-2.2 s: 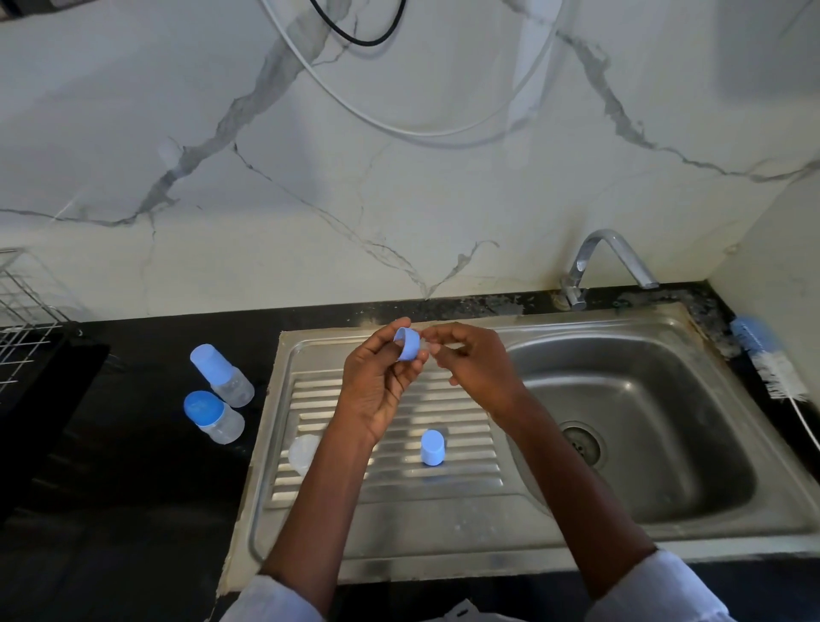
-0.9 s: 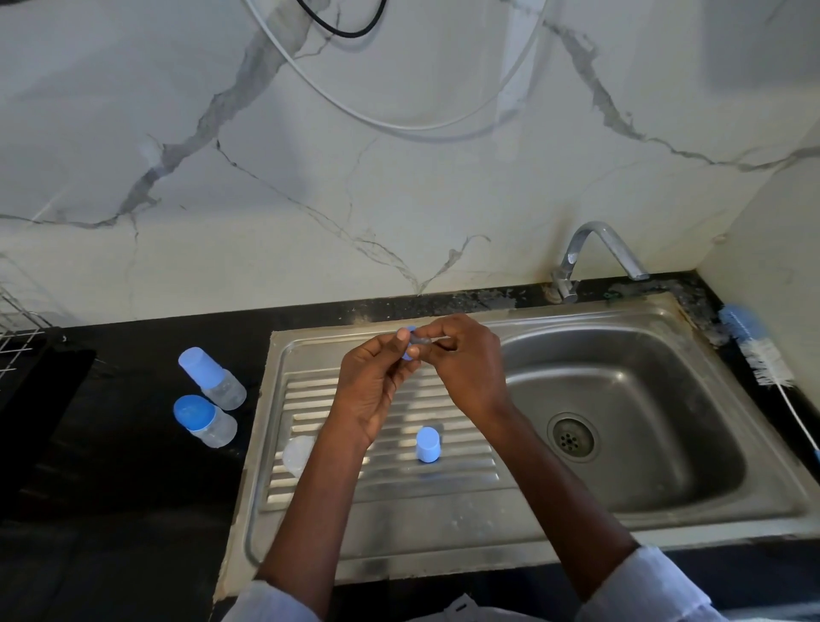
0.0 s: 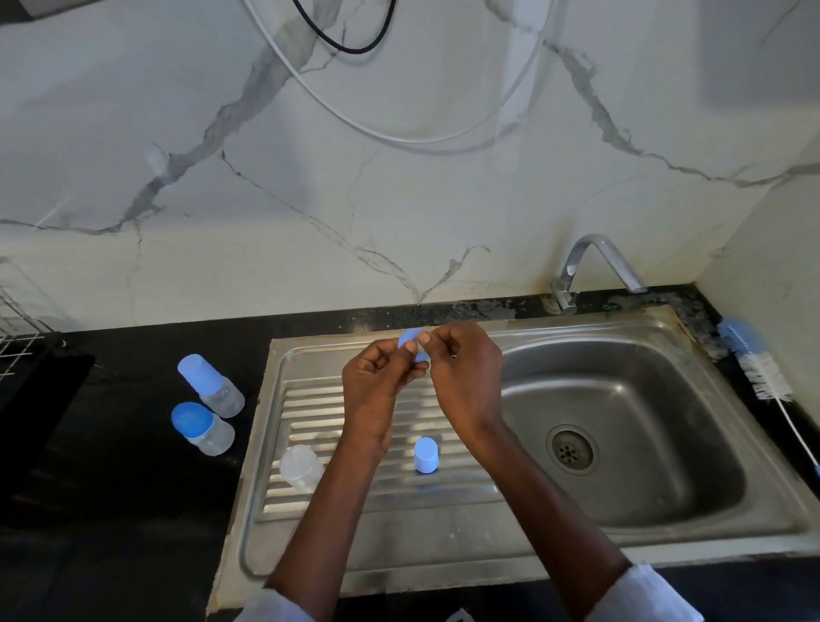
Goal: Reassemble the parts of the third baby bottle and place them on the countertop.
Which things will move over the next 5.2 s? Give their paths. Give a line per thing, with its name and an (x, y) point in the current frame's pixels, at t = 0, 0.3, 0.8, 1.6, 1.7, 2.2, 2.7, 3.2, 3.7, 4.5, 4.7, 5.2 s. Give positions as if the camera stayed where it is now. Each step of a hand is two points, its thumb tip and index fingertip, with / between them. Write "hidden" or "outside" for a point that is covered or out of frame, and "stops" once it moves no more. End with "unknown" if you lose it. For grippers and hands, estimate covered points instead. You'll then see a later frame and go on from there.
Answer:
left hand: (413, 346)/(417, 347) (417, 346)/(423, 352) (424, 350)/(422, 338) (420, 345)/(418, 344) (420, 343)/(422, 343) (401, 343)/(413, 352) (411, 341)/(424, 353) (425, 349)/(425, 353) (420, 349)/(424, 354) (430, 348)/(425, 339) (427, 352)/(425, 348) (414, 348)/(420, 350)
right hand: (429, 331)/(432, 349) (434, 334)/(432, 346) (433, 336)/(426, 338) (432, 328)/(435, 349) (435, 327)/(440, 354) (406, 354)/(415, 338) (435, 344)/(425, 352) (438, 327)/(433, 343) (433, 330)/(436, 350) (435, 327)/(435, 347) (444, 329)/(438, 346) (425, 352)/(429, 340)

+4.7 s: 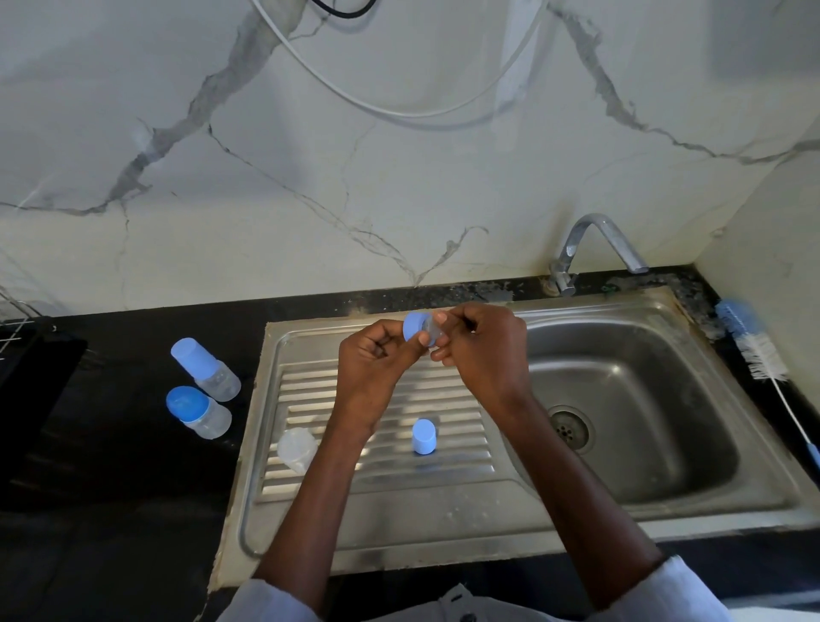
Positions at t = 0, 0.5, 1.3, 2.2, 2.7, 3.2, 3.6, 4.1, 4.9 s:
blue bottle collar with clear nipple: (419, 327) (414, 329) (412, 328) (415, 335) (421, 355) (409, 360) (381, 372) (352, 374) (345, 387)
left hand: (425, 333)/(423, 330) (412, 330)/(417, 331) (405, 330)/(412, 335) (402, 336)/(415, 338) (421, 359)/(424, 365) (414, 380)/(409, 371) (367, 367)/(374, 352) (346, 379)/(347, 366) (338, 384)/(344, 374)
right hand: (442, 310)/(436, 328) (423, 334)/(427, 321) (421, 334)/(423, 320) (417, 349)/(425, 326) (434, 351)/(446, 369) (418, 367)/(409, 347) (393, 379)/(373, 361) (360, 376)/(344, 364) (350, 386)/(347, 375)

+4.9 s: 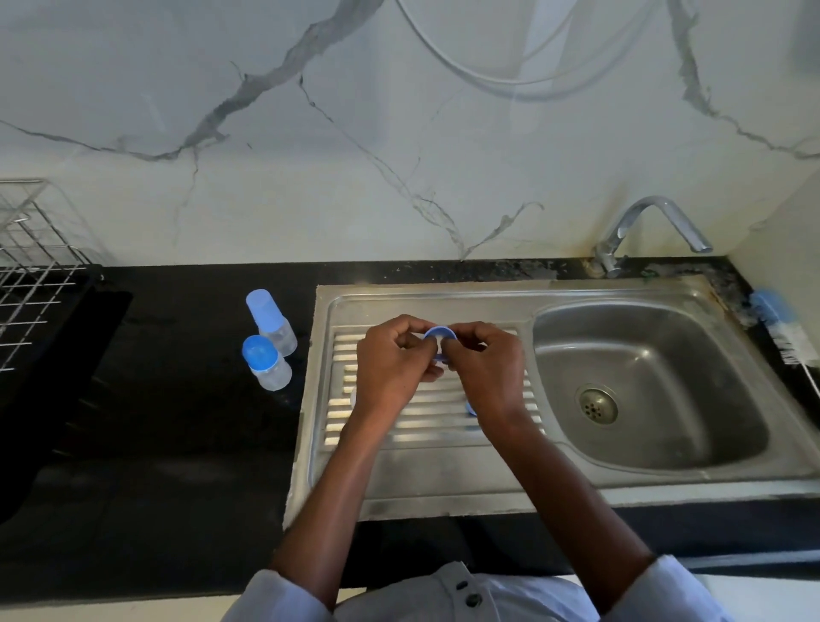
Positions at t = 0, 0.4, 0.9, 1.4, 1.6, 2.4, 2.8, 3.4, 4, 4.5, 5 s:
blue bottle collar with clear nipple: (439, 339) (452, 321) (479, 298) (383, 350) (350, 357) (328, 344) (355, 332) (394, 317) (427, 300) (428, 304) (428, 309)
clear baby bottle body: (373, 403) (373, 403) (373, 403) (373, 403) (373, 403) (437, 293) (445, 302) (465, 298) (472, 306) (473, 309) (470, 317)
left hand: (433, 335)/(439, 326) (447, 326)/(447, 336) (379, 335)/(385, 333) (385, 351)/(377, 338) (347, 356)/(345, 343) (311, 321)/(344, 342) (340, 307)/(368, 330) (384, 303)/(399, 314) (434, 299)/(431, 305) (435, 305)/(429, 301) (435, 309)/(428, 301)
right hand: (445, 337)/(441, 327) (454, 323)/(460, 308) (466, 312)/(478, 300) (376, 371)/(381, 294) (356, 376)/(360, 311) (426, 301)/(464, 263) (438, 303)/(473, 262) (466, 305)/(491, 276) (492, 294)/(490, 296) (501, 297)/(485, 298) (502, 299)/(482, 308)

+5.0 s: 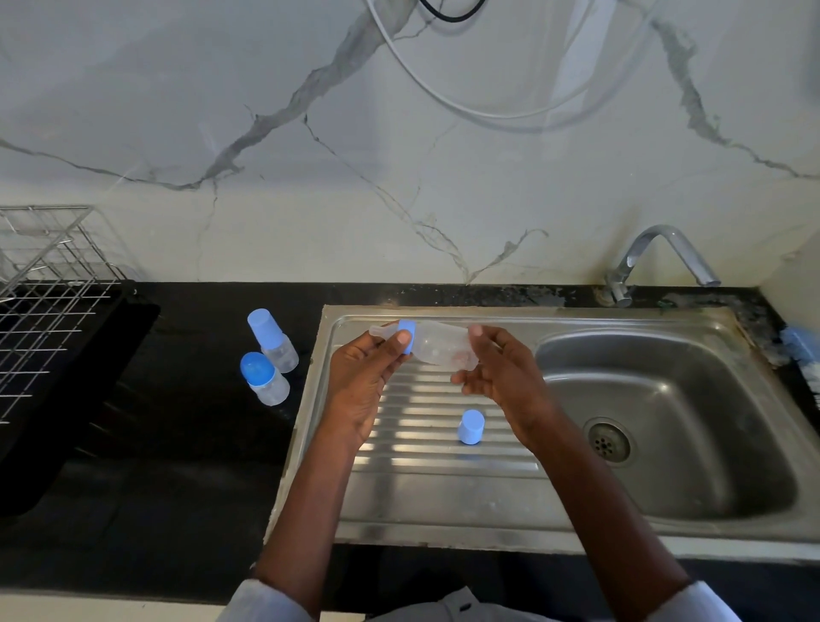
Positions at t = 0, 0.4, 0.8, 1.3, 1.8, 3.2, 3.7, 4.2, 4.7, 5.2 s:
blue bottle collar with clear nipple: (404, 336) (398, 338) (393, 342) (394, 344) (408, 339) (401, 351) (414, 347) (422, 353) stops
clear baby bottle body: (445, 345) (438, 351) (432, 355) (430, 355) (447, 360) (410, 388) (413, 387) (388, 363) stops
light blue bottle cap: (470, 427) (470, 427) (470, 427) (470, 427) (470, 427) (503, 334) (492, 341) (457, 336) stops
left hand: (407, 337)/(407, 327) (400, 340)/(401, 329) (394, 344)/(395, 332) (396, 345)/(396, 331) (408, 339)/(409, 327) (415, 366)/(407, 378) (425, 365)/(411, 364) (424, 371)/(402, 344) (425, 369)/(400, 338) (423, 368)/(406, 345)
right hand: (475, 329)/(462, 336) (466, 339)/(452, 346) (457, 354)/(448, 348) (455, 346)/(450, 345) (472, 334)/(451, 371) (499, 339)/(512, 317) (491, 344)/(502, 321) (465, 345)/(467, 317) (456, 347)/(463, 324) (453, 348)/(464, 323)

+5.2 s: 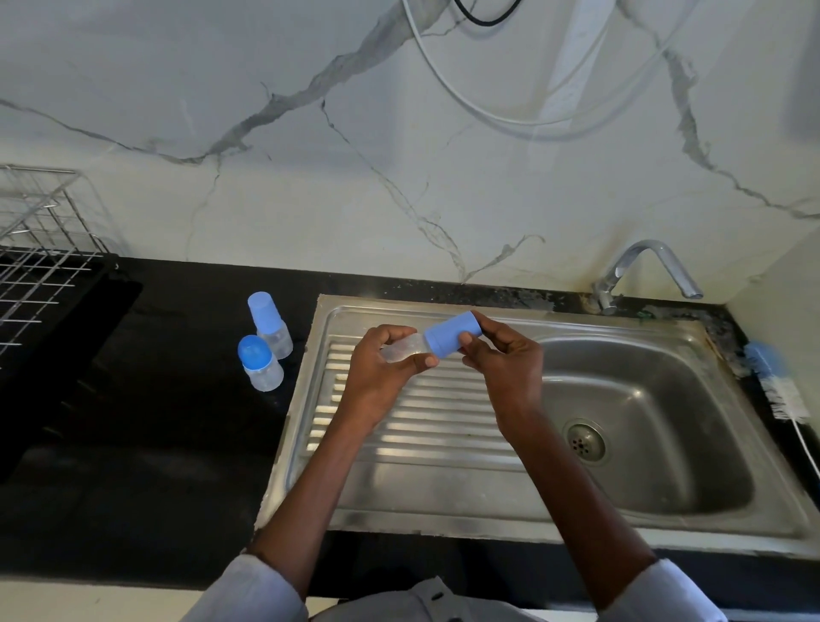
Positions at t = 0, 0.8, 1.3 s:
blue bottle collar with clear nipple: (432, 341) (334, 402) (245, 404)
clear baby bottle body: (404, 348) (330, 433) (246, 419)
light blue bottle cap: (456, 332) (336, 377) (241, 386)
left hand: (434, 358)/(416, 335) (294, 432)/(304, 422) (238, 458)/(221, 424)
right hand: (463, 340)/(473, 317) (321, 438)/(336, 391) (241, 429)/(257, 396)

